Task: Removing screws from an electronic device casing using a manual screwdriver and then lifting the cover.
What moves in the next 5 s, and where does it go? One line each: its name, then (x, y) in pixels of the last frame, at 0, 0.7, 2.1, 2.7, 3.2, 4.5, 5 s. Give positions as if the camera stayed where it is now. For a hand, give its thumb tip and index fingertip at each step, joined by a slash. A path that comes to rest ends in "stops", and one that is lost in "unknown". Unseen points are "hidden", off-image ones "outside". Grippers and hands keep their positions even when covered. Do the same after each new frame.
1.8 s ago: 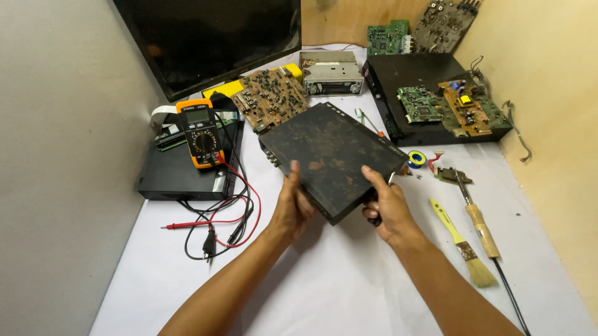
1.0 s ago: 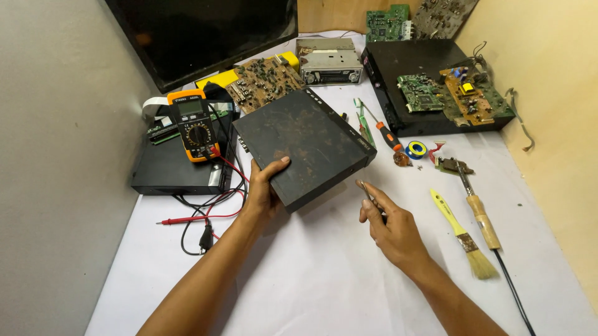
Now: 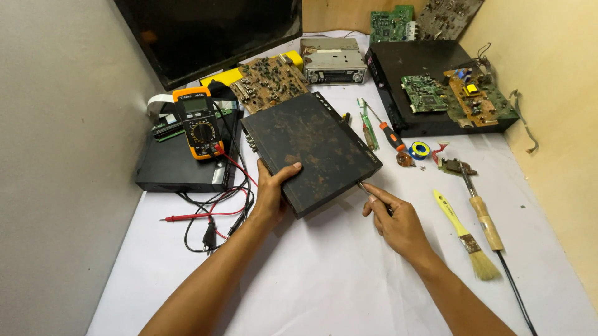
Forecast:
black DVD player chassis: (311, 158) (311, 157) (305, 158) (302, 158) (301, 157) (297, 159) (300, 162)
rusty black metal cover: (311, 151) (310, 151) (304, 153) (301, 154) (300, 153) (296, 155) (299, 158)
left hand: (304, 161)/(280, 154) (305, 162)/(280, 154) (296, 172)/(274, 155) (296, 171)/(272, 156) (300, 166)/(273, 157) stops
right hand: (373, 200)/(363, 188) (371, 199)/(360, 189) (365, 198)/(366, 190) (362, 196)/(366, 185) (369, 194)/(369, 187) (377, 187)/(376, 185) (379, 187)/(369, 201)

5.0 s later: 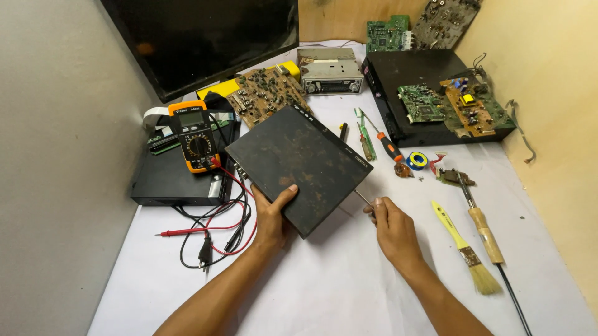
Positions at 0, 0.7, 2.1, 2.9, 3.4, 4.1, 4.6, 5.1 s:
black DVD player chassis: (298, 174) (298, 172) (296, 204) (296, 197) (301, 187) stops
rusty black metal cover: (297, 170) (297, 169) (296, 200) (295, 193) (301, 184) stops
short black-handled screwdriver: (371, 206) (376, 206) (382, 216) (355, 145) (381, 172) (379, 208) stops
black and yellow desoldering pump: (343, 133) (343, 133) (343, 133) (349, 127) (364, 128) stops
left hand: (299, 181)/(271, 175) (301, 182)/(271, 175) (288, 210)/(274, 213) (294, 210)/(283, 216) (287, 206)/(271, 229) (347, 214)/(358, 169) stops
right hand: (378, 198)/(368, 211) (371, 203)/(372, 204) (376, 214)/(372, 217) (353, 148)/(364, 146) (383, 174)/(381, 172) (380, 209)/(371, 204) (382, 209)/(372, 205) (385, 204)/(374, 202)

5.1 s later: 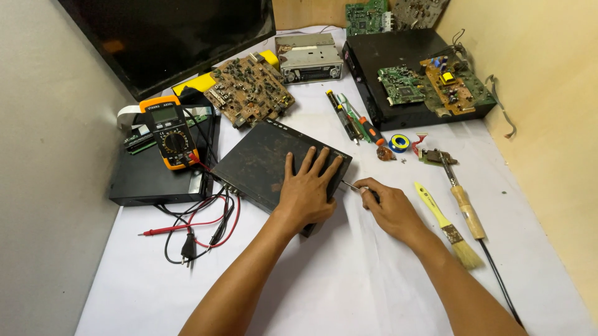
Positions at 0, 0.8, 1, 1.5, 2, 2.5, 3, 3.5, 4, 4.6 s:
right hand: (367, 190)/(356, 189) (358, 194)/(351, 190) (357, 196)/(349, 189) (357, 194)/(350, 188) (353, 190)/(355, 191) (353, 183)/(356, 191) (351, 183)/(352, 191) (352, 184)/(353, 193) (346, 187)/(352, 186) (348, 188)/(352, 185)

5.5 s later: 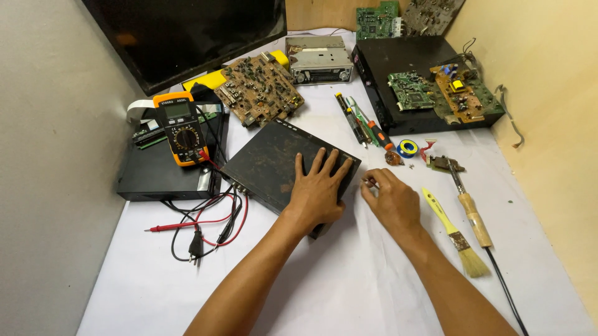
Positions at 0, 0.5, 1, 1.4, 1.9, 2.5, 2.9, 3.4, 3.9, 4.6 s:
rusty black metal cover: (290, 175) (290, 175) (284, 185) (282, 188) (286, 179) (313, 121) (422, 67) (431, 73) stops
short black-handled screwdriver: (371, 185) (383, 171) (354, 173) (367, 188) (379, 189) (385, 188) (418, 108) (413, 129) (369, 206) (391, 235)
black plastic disc clamp bracket: hidden hidden hidden hidden hidden (290, 203) (290, 203) (290, 203) (290, 202) (303, 197)
left hand: (337, 206)/(350, 160) (336, 179)/(334, 149) (272, 208)/(267, 202) (270, 215)/(264, 202) (267, 212)/(260, 193) (230, 181)/(247, 177) (268, 215)/(272, 218) (274, 225)/(277, 223) (280, 201)/(289, 184) (305, 188)/(304, 179)
right hand: (361, 185)/(367, 181) (379, 172)/(380, 168) (339, 174)/(339, 164) (340, 171)/(337, 165) (349, 170)/(348, 166) (361, 154)/(359, 151) (415, 93)/(420, 95) (413, 103)/(426, 107) (365, 208)/(366, 207) (323, 203)/(320, 200)

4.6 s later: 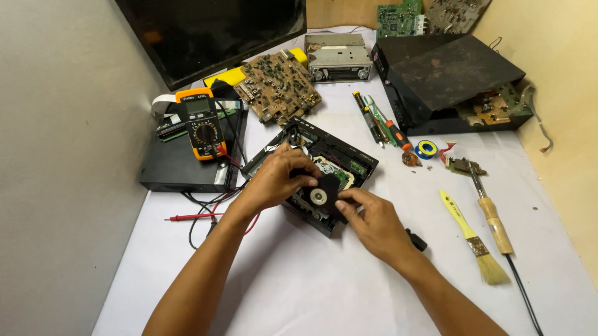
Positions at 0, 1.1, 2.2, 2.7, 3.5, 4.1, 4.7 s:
black plastic disc clamp bracket: (319, 195) (399, 166) (396, 162) (376, 174) (381, 176) (381, 177) (377, 179)
left hand: (321, 186)/(320, 177) (272, 172)/(279, 138) (310, 174)/(315, 141) (339, 181)/(340, 159) (330, 170)/(330, 168) (312, 167)/(313, 163) (339, 184)/(342, 178)
right hand: (338, 201)/(336, 198) (422, 181)/(428, 157) (393, 190)/(390, 179) (379, 202)/(378, 196) (388, 179)/(384, 176) (393, 178)/(384, 176) (389, 182)/(380, 180)

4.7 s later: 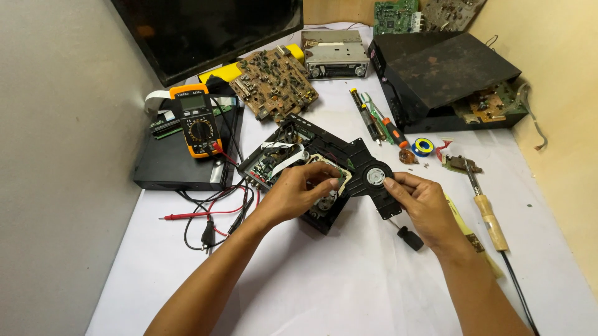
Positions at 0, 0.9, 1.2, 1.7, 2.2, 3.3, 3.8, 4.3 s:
black plastic disc clamp bracket: (374, 176) (369, 186) (369, 185) (365, 186) (359, 183) (368, 192) (413, 171) (397, 187)
left hand: (337, 182)/(340, 176) (348, 193)/(353, 185) (349, 193)/(352, 186) (344, 192)/(349, 187) (340, 188)/(344, 182) (338, 178)/(346, 171) (290, 160)/(292, 153) (292, 165)/(288, 154)
right hand: (386, 180)/(377, 178) (371, 190)/(380, 161) (368, 185)/(371, 165) (369, 188)/(383, 164) (371, 194)/(368, 187) (378, 191)/(375, 193) (422, 176)/(428, 160) (403, 191)/(415, 177)

